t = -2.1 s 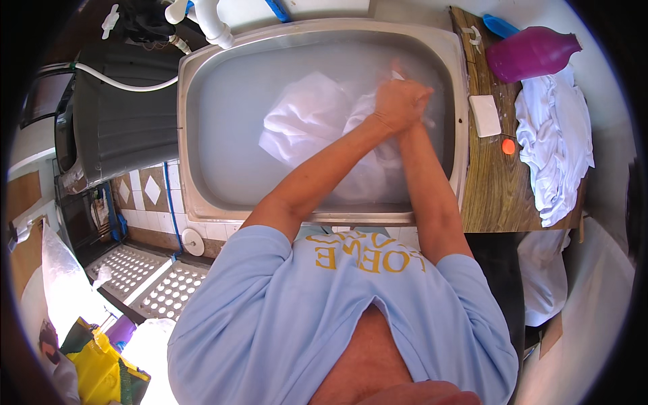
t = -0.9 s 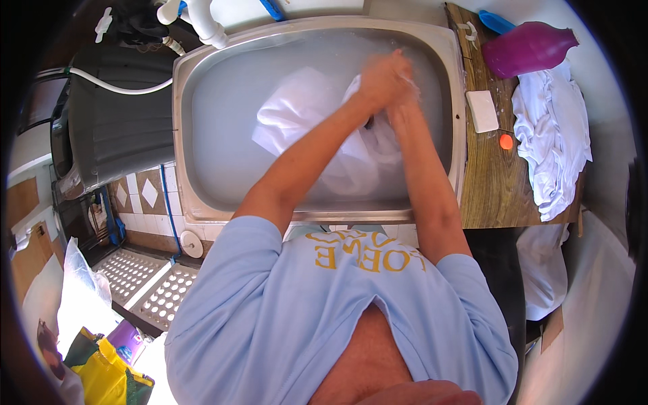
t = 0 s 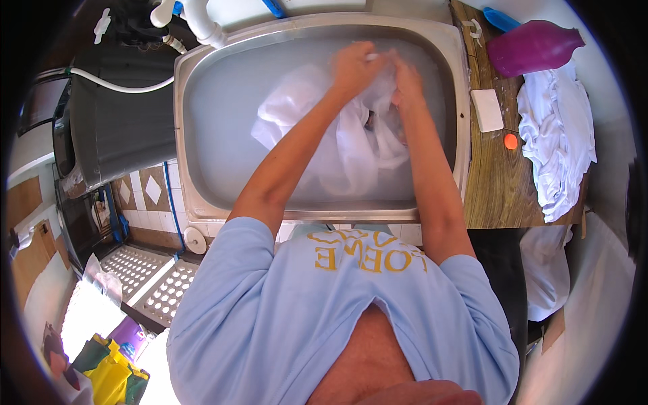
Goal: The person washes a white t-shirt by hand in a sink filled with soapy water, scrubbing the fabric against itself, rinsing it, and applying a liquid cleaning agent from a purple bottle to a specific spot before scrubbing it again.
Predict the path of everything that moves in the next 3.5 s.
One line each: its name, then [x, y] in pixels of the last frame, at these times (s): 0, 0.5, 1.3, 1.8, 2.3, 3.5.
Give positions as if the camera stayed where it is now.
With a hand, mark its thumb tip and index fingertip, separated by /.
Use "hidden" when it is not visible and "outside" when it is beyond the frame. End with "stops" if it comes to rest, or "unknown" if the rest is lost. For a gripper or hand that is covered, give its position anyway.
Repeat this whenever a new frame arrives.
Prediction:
white Dickies t-shirt: [346, 127] [324, 117] [322, 117] [343, 142] [348, 121] [346, 137]
left hand: [387, 62]/[377, 62] [409, 66]/[400, 70] [417, 72]/[410, 68] [389, 56]/[387, 59] [376, 40]/[366, 64] [419, 69]/[402, 75]
right hand: [393, 55]/[392, 59] [404, 56]/[388, 60] [404, 53]/[394, 53] [404, 57]/[391, 65] [428, 62]/[413, 71] [423, 61]/[398, 57]

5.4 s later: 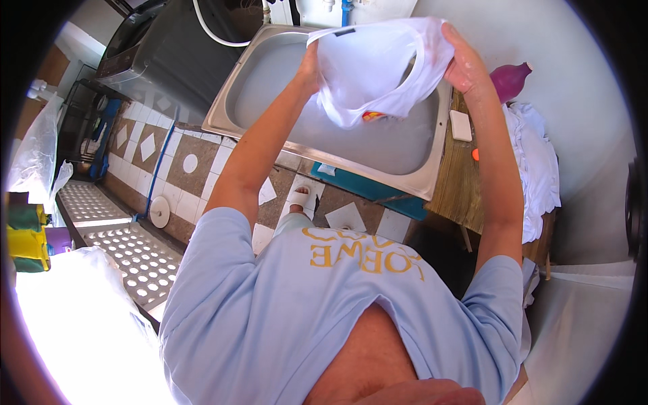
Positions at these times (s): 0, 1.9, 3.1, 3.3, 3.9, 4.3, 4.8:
white Dickies t-shirt: [375, 73] [362, 69] [363, 123] [363, 106] [378, 103] [381, 87] [384, 87]
left hand: [324, 37]/[335, 45] [335, 0]/[335, 7] [385, 82]/[381, 86] [366, 65]/[358, 65] [354, 107]/[341, 80] [382, 104]/[375, 91] [387, 102]/[382, 98]

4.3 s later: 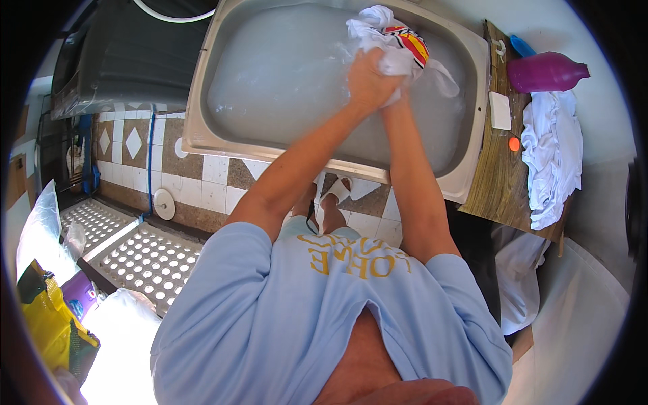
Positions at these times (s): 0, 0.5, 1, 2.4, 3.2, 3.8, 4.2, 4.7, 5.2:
white Dickies t-shirt: [393, 49] [399, 49] [388, 73] [495, 52] [401, 31] [410, 66] [409, 80] [418, 78] [352, 70]
left hand: [398, 74]/[385, 55] [406, 73]/[397, 65] [376, 82]/[369, 60] [434, 53]/[426, 32] [391, 79]/[350, 34] [409, 69]/[379, 33] [370, 57]/[368, 48] [415, 73]/[416, 64] [428, 113]/[428, 107]
right hand: [402, 59]/[385, 52] [398, 60]/[381, 57] [431, 49]/[452, 55] unknown

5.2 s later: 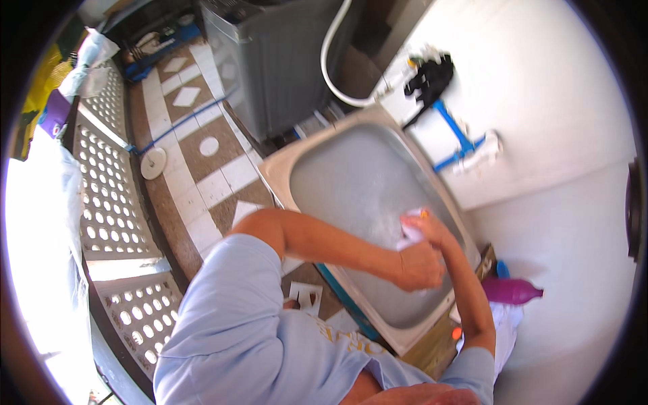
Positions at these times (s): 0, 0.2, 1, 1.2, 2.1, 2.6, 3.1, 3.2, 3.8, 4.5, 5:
white Dickies t-shirt: [410, 233] [400, 229] [290, 25] outside hidden hidden hidden hidden hidden hidden hidden
white Dickies t-shirt with yellow stain: [508, 329] [508, 329] [508, 329] [508, 329] [508, 329] [518, 347] [534, 356] [530, 358] [519, 365] [526, 388] outside
left hand: [422, 282]/[424, 279] [410, 277]/[415, 274] outside [363, 25]/outside [341, 231]/[342, 225] [336, 226]/[330, 223] [429, 278]/[429, 278] [472, 316]/[470, 317] [494, 313]/[491, 313] [498, 345]/[503, 330] outside
right hand: [403, 218]/[404, 220] [390, 221]/[395, 221] [422, 147]/[409, 143] [422, 215]/[415, 208] [496, 340]/[503, 341] [503, 308]/[505, 309] [527, 325]/[525, 324] [525, 326]/[524, 326] [503, 335]/[503, 335] [554, 394]/[552, 393] unknown

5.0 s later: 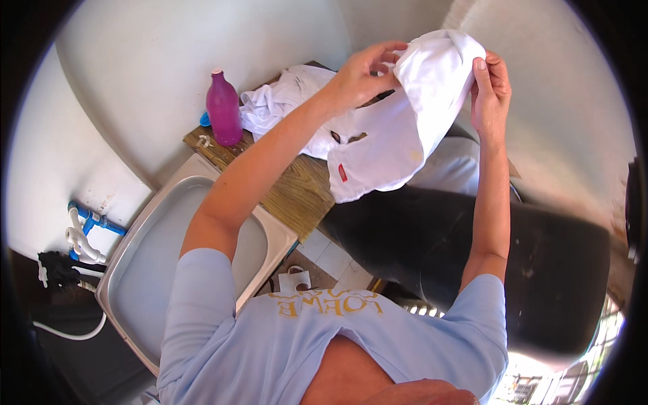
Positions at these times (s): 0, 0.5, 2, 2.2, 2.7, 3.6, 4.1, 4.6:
white Dickies t-shirt with yellow stain: [410, 116] [446, 233] [415, 223] [420, 211] [481, 212] [453, 191] [439, 250] [425, 256]
left hand: [407, 79]/[405, 50] [494, 111]/[507, 107] [414, 3]/[403, 19] outside [378, 101]/[378, 69] [392, 102]/[378, 97] [405, 345]/[411, 341] [422, 356]/[428, 351]
right hand: [481, 58]/[474, 51] [511, 128]/[506, 131] [497, 212]/[495, 207] [552, 192]/[549, 188] [608, 165]/[606, 156] [598, 153]/[595, 141] [546, 129]/[544, 118] [501, 140]/[494, 135]

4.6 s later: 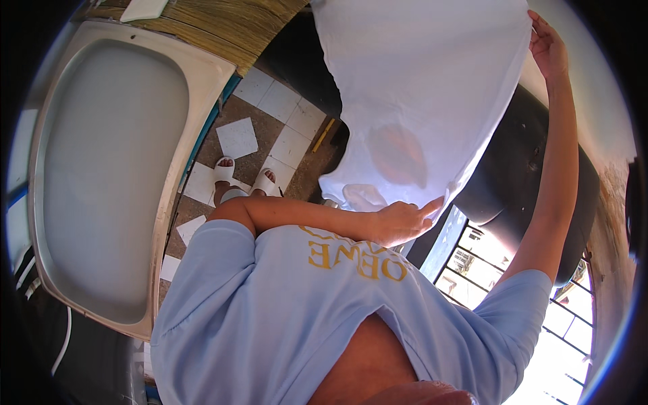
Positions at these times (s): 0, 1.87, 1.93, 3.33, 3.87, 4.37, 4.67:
white Dickies t-shirt with yellow stain: [420, 101] outside outside [89, 31] [48, 150] hidden [26, 272]
left hand: [411, 229]/[419, 224] [95, 101]/[116, 35] unknown

